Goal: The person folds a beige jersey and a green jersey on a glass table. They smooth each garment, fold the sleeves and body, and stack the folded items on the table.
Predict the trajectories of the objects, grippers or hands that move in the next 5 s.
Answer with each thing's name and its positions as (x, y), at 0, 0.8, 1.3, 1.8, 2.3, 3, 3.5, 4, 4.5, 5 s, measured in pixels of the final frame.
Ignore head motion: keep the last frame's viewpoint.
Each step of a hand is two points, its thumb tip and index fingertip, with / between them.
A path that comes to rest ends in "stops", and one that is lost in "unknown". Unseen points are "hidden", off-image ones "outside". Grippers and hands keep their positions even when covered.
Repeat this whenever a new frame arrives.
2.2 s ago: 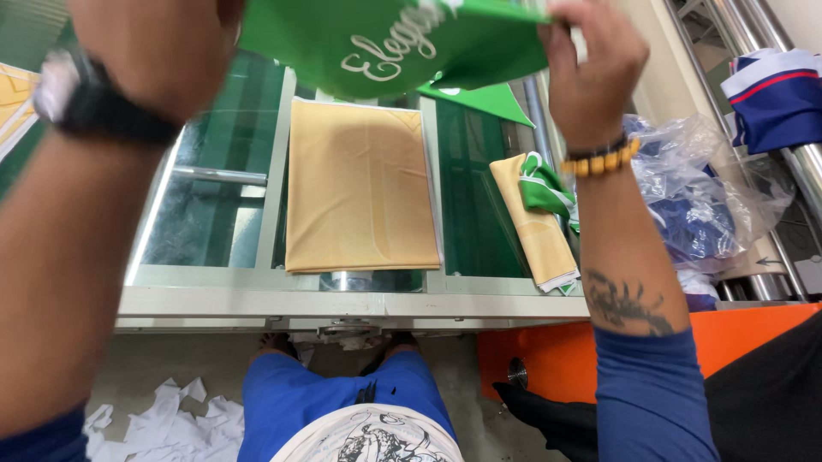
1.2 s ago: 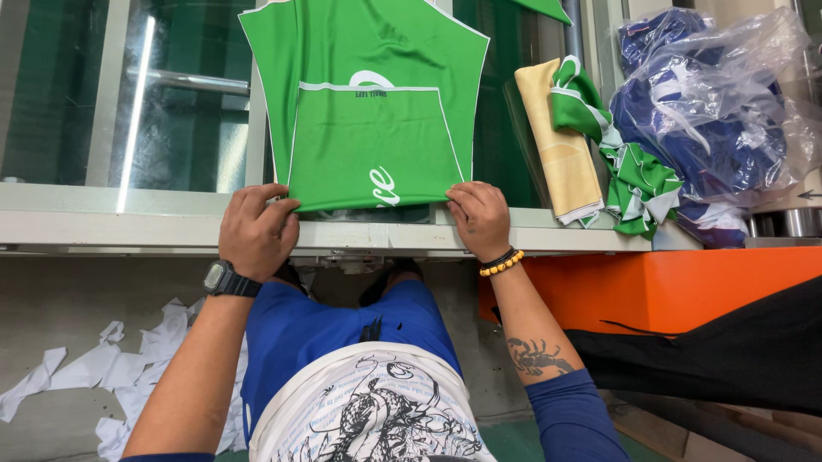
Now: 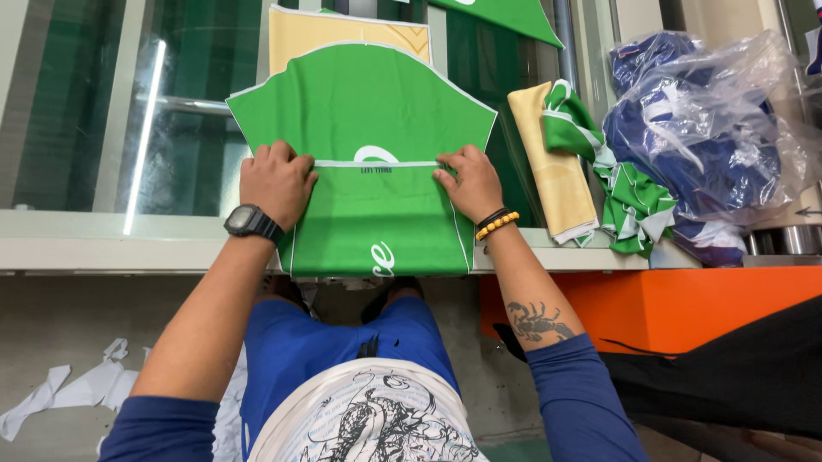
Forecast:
green jersey sleeve with white lettering: (370, 167) (374, 151) (368, 112) (365, 119) (359, 128) (361, 110) (355, 156) (371, 168) (369, 142) (376, 126)
left hand: (313, 175)/(308, 166) (304, 65)/(298, 62) (303, 51)/(291, 19) (294, 205)/(293, 194) (282, 183)/(282, 177) (301, 124)/(293, 122) (280, 228)/(284, 220) (265, 160)/(260, 153) (324, 185)/(323, 162) (334, 144)/(333, 131)
right hand: (438, 172)/(441, 160) (445, 71)/(450, 68) (429, 56)/(440, 34) (339, 222)/(345, 191) (439, 192)/(441, 185) (388, 189)/(402, 166) (465, 220)/(464, 213) (482, 169)/(483, 161) (445, 159)/(453, 136) (420, 167)/(421, 141)

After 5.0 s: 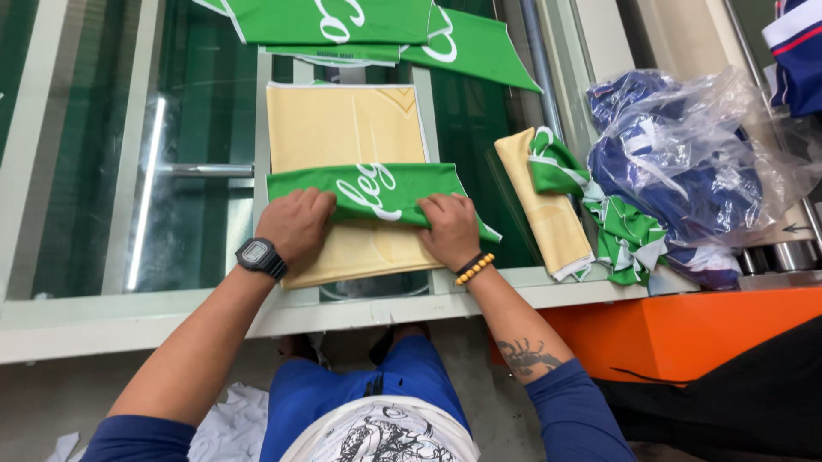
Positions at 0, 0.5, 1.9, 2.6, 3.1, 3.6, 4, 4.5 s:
green jersey sleeve with white lettering: (370, 194) (387, 162) (431, 39) stops
green jersey sleeve with white lettering: (555, 166) (555, 166) (532, 136) (481, 221) (471, 231) (442, 242) (451, 255) (387, 150)
left hand: (331, 217)/(329, 204) (303, 146)/(314, 139) (224, 282)/(211, 267) (330, 339)/(324, 314) (473, 277)/(484, 264) (363, 248)/(353, 249) (421, 285)/(412, 278) (251, 126)/(236, 118)
right hand: (416, 226)/(415, 202) (482, 171)/(475, 157) (540, 172)/(552, 142) (448, 305)/(456, 278) (484, 291)/(491, 279) (481, 224)/(474, 213) (457, 206)/(443, 197) (529, 92)/(527, 82)

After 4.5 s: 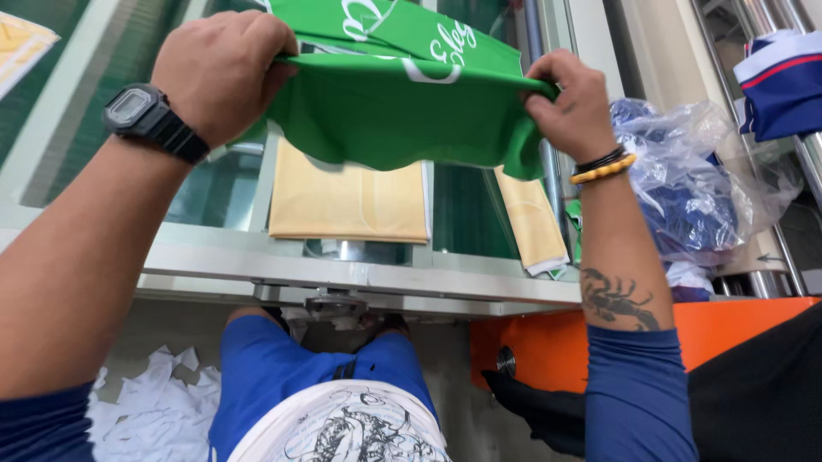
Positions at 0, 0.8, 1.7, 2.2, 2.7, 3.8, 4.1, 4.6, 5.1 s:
green jersey sleeve with white lettering: (405, 109) (352, 182) (347, 216) (344, 215) (344, 226) (344, 216) (340, 218) (338, 214) (335, 215)
left hand: (292, 69)/(281, 59) (289, 169)/(288, 164) (287, 265)/(279, 246) (288, 304)/(285, 296) (297, 321)/(293, 316) (311, 275)/(307, 264) (308, 272)/(305, 262) (302, 284)/(301, 277) (293, 309)/(300, 287)
right hand: (530, 99)/(530, 89) (420, 177)/(418, 164) (432, 251)/(434, 237) (443, 267)/(444, 257) (454, 306)/(455, 295) (399, 276)/(402, 261) (403, 283)/(409, 261) (414, 284)/(421, 266) (438, 292)/(438, 283)

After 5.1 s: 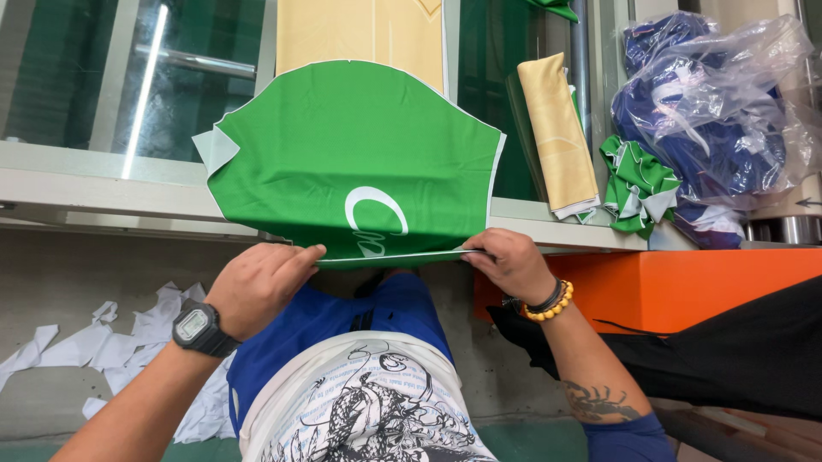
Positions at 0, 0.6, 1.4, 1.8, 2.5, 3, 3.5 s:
green jersey sleeve with white lettering: (357, 167) (389, 174) (384, 183) (383, 190) (383, 164) (365, 139) (360, 160)
left hand: (311, 273)/(318, 249) (307, 104)/(301, 99) (307, 115)/(292, 94) (301, 116)/(294, 110) (299, 82)/(280, 39) (292, 234)/(284, 212) (272, 254)/(257, 247)
right hand: (466, 257)/(468, 247) (482, 112)/(484, 107) (442, 112)/(453, 104) (438, 119)/(450, 106) (462, 83)/(481, 48) (489, 254)/(491, 244) (465, 250)/(485, 238)

